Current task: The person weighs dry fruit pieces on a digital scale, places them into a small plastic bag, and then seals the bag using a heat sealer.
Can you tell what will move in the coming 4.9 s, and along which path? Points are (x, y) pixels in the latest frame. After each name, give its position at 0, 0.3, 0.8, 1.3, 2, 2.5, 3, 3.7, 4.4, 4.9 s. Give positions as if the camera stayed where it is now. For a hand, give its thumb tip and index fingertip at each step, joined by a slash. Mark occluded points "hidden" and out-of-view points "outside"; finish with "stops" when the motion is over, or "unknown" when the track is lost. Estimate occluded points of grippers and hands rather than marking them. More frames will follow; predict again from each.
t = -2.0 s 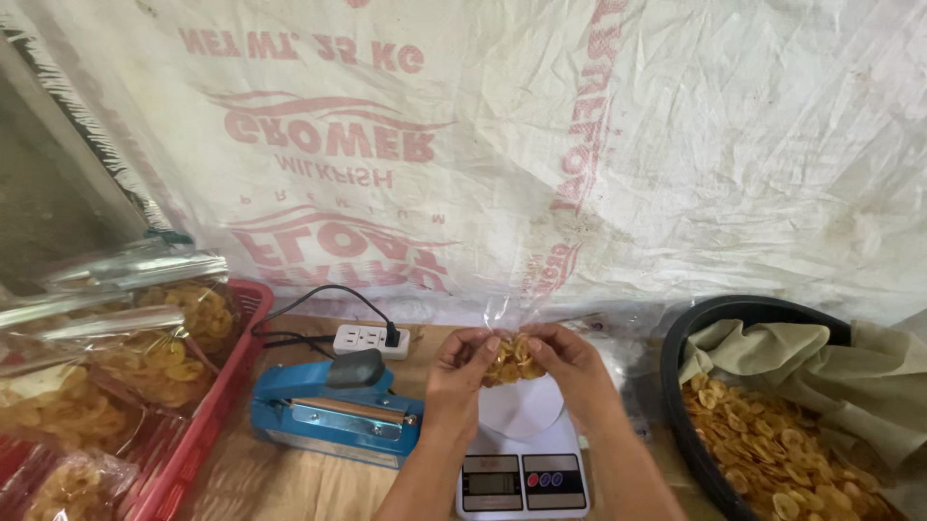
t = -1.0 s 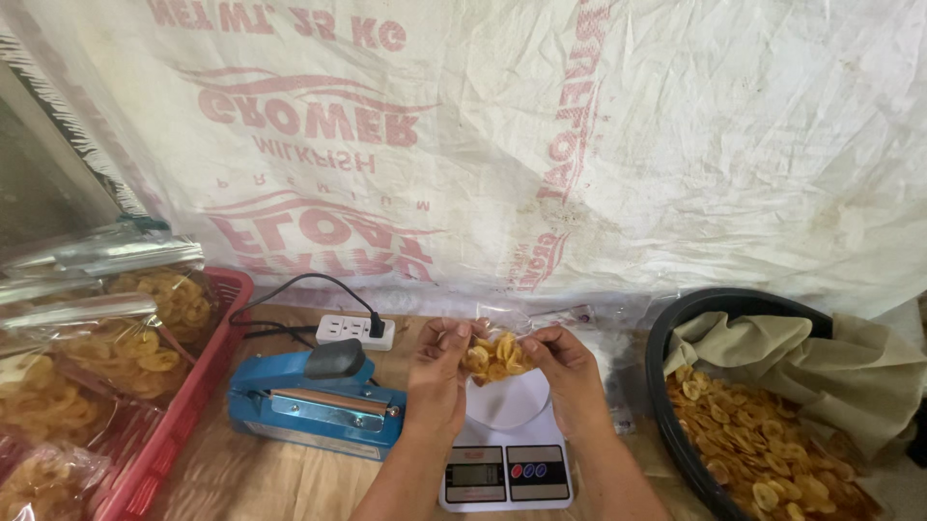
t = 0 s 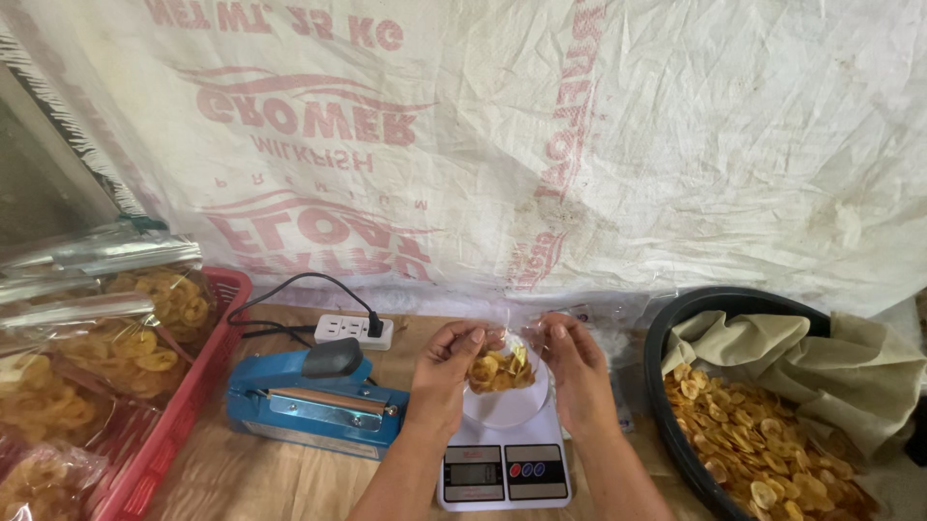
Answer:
small clear bag of banana chips: (503, 362) (506, 361) (507, 364) (500, 357) (512, 366) (506, 371) (504, 375) (467, 365) (322, 407) (320, 411)
left hand: (479, 333)/(487, 328) (475, 329)/(486, 325) (470, 329)/(492, 334) (459, 323)/(480, 321) (489, 336)/(498, 333) (479, 338)/(485, 338) (474, 332)/(485, 332) (368, 442)/(380, 414) (298, 434)/(307, 417) (327, 433)/(307, 416)
right hand: (557, 333)/(547, 327) (556, 329)/(552, 323) (565, 332)/(555, 320) (537, 337)/(529, 336) (544, 335)/(532, 329) (534, 344)/(524, 334) (543, 341)/(527, 338) (463, 327)/(454, 326) (353, 435)/(315, 423) (358, 443)/(329, 414)

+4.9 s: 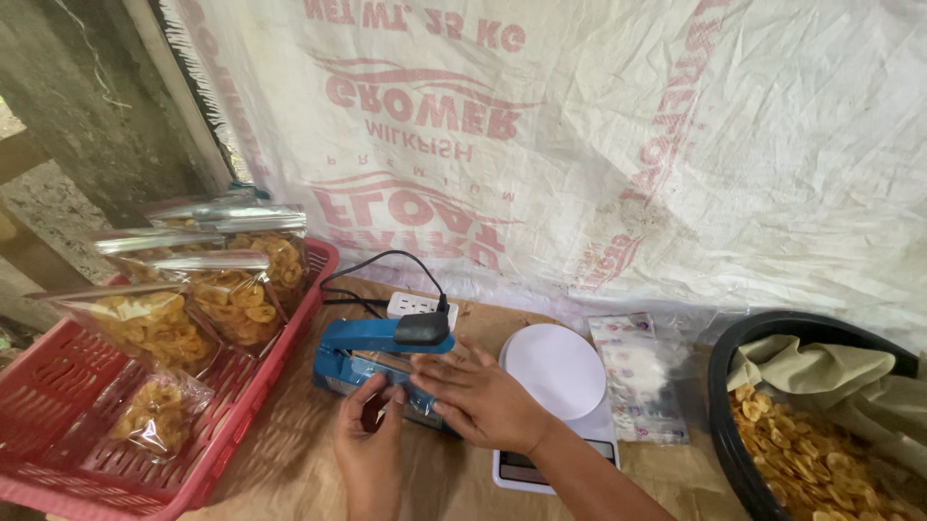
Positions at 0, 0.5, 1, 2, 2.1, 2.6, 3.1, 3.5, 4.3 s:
left hand: (399, 395)/(381, 377) (407, 394)/(369, 367) (407, 394)/(375, 365) (409, 396)/(360, 370) (412, 398)/(362, 369) (415, 399)/(363, 369) (415, 401)/(368, 368) (416, 405)/(381, 374) (416, 403)/(377, 372)
right hand: (435, 407)/(412, 376) (419, 373)/(387, 356) (406, 371)/(374, 353) (421, 343)/(403, 313) (422, 354)/(412, 325) (439, 380)/(424, 339) (441, 380)/(427, 347) (451, 378)/(429, 347) (454, 378)/(428, 347)

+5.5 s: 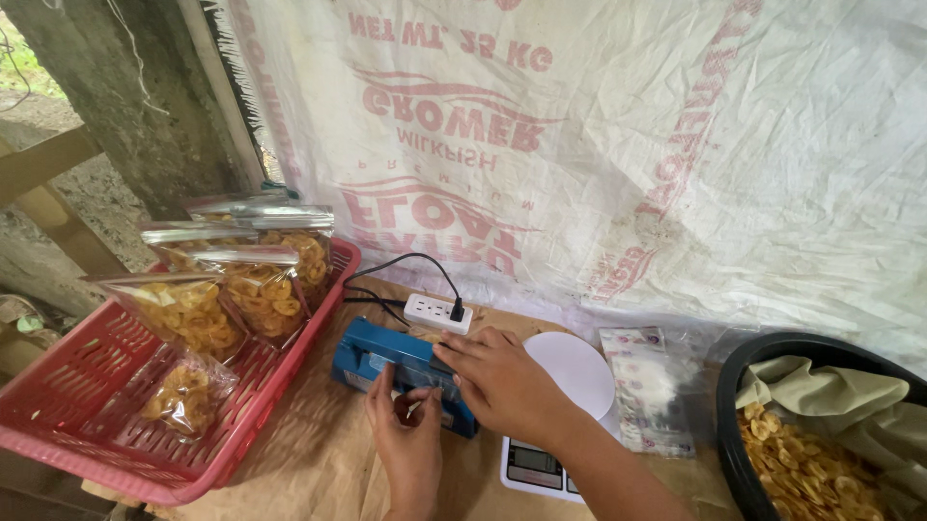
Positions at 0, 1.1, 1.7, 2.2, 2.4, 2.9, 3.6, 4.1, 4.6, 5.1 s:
left hand: (435, 396)/(391, 364) (434, 400)/(388, 365) (409, 393)/(376, 367) (404, 389)/(378, 367) (411, 386)/(381, 366) (415, 385)/(385, 360) (416, 387)/(392, 363) (416, 385)/(386, 359) (416, 387)/(385, 360) (405, 389)/(378, 376)
right hand: (461, 385)/(436, 350) (460, 383)/(435, 347) (480, 344)/(484, 289) (448, 399)/(438, 382) (449, 405)/(438, 384) (484, 328)/(469, 305) (449, 378)/(438, 346) (449, 378)/(434, 350) (456, 382)/(444, 351) (464, 374)/(446, 361)

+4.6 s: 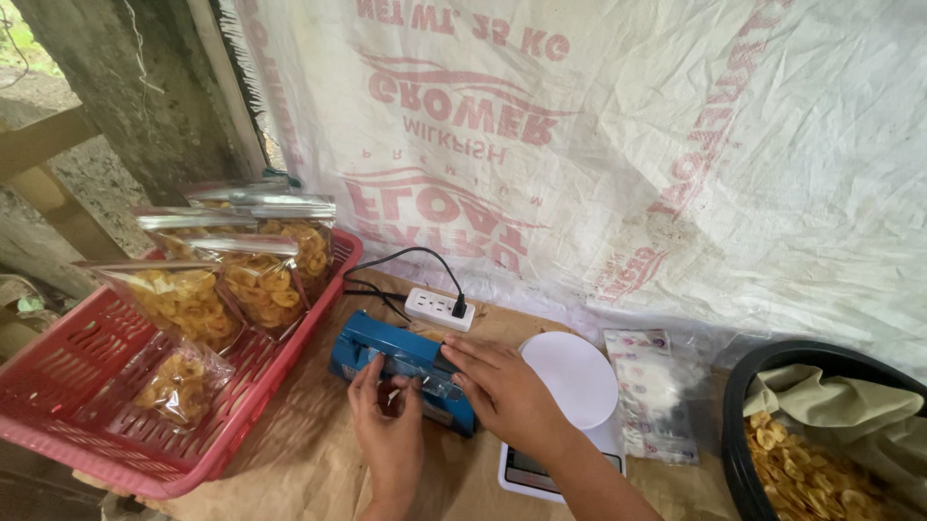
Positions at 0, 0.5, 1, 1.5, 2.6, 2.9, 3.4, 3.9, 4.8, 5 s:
small clear bag of banana chips: (410, 369) (412, 372) (414, 371) (413, 370) (587, 383) (595, 389) (588, 404) (291, 402) (591, 403) (595, 406)
blue heat sealer: (403, 368) (407, 371) (410, 369) (408, 368) (423, 367) stops
left hand: (416, 385)/(384, 356) (404, 386)/(376, 372) (422, 376)/(429, 397) (428, 379)/(433, 396) (585, 327)/(589, 327) (590, 375)/(592, 355) (587, 370)/(594, 363) (245, 374)/(267, 371) (576, 377)/(576, 374) (583, 383)/(581, 373)
right hand: (457, 381)/(445, 349) (466, 375)/(447, 359) (470, 372)/(447, 357) (471, 371)/(448, 353) (589, 382)/(580, 355) (602, 376)/(587, 362) (592, 395)/(580, 378) (594, 424)/(569, 400) (606, 388)/(595, 379) (609, 394)/(599, 386)

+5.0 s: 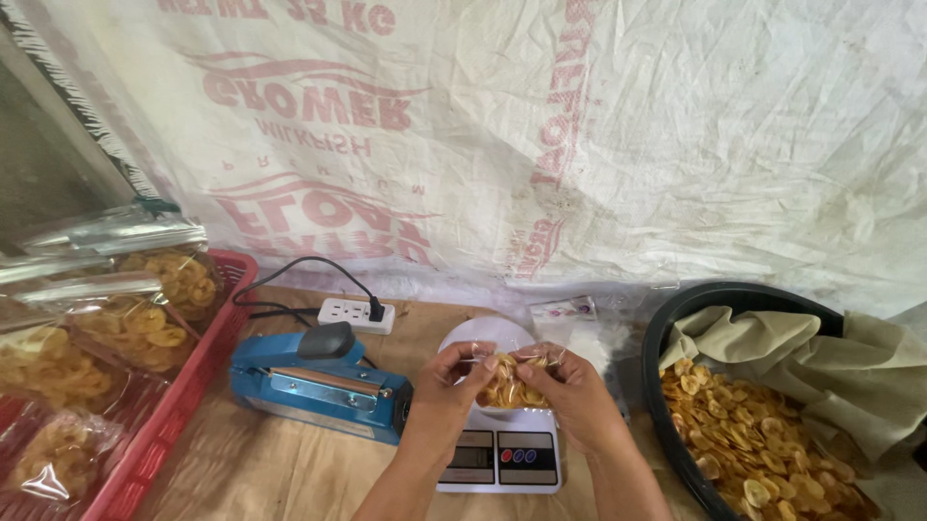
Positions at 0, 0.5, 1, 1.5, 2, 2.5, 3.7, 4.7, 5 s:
small clear bag of banana chips: (511, 382) (129, 440) hidden hidden hidden hidden hidden hidden hidden
small clear plastic bag: hidden hidden hidden (591, 339) (570, 340) (570, 349) (547, 344) (609, 350) (597, 346)
left hand: (493, 363)/(492, 353) (68, 422)/(80, 422) (292, 435)/(273, 419) (544, 331)/(553, 305) (495, 304)/(514, 293) (538, 341)/(541, 344) (535, 326)/(534, 336) (577, 377)/(602, 361) (566, 362)/(586, 332)
right hand: (525, 367)/(516, 362) (519, 389)/(500, 362) (680, 359)/(670, 344) (572, 370)/(593, 348) (612, 348)/(582, 358) (606, 346)/(588, 354) (560, 349)/(579, 337) (644, 344)/(656, 334) (716, 376)/(746, 361)

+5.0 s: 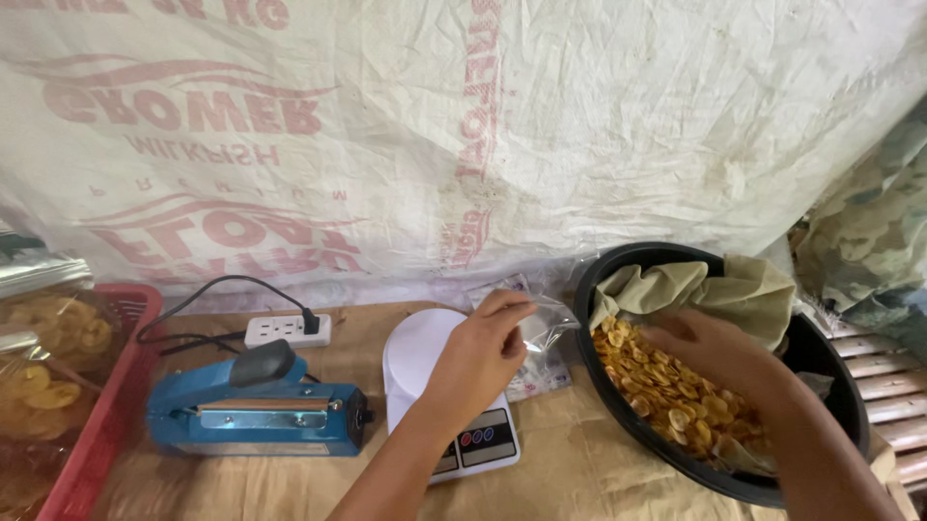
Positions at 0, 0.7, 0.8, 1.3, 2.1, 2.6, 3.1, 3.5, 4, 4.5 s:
small clear plastic bag: (545, 327) (536, 338) (534, 338) (532, 337) (530, 337) (532, 334) (535, 338) (522, 342) (516, 338) (506, 339)
handful of banana chips: hidden hidden hidden hidden (672, 387) (680, 361) (552, 300) (529, 303) (515, 279) (516, 293)
left hand: (518, 347)/(533, 316) (508, 350)/(524, 328) (507, 352)/(522, 330) (506, 351)/(520, 331) (505, 350)/(517, 329) (506, 345)/(519, 318) (525, 349)/(525, 315) (516, 335)/(510, 304) (514, 327)/(504, 297) (505, 323)/(502, 296)
right hand: (644, 337)/(665, 320) (683, 381)/(682, 373) (688, 374)/(680, 361) (681, 378)/(676, 358) (655, 405)/(661, 375) (682, 371)/(684, 354) (561, 311)/(555, 280) (530, 313)/(530, 287) (518, 296)/(521, 271) (519, 310)/(520, 288)

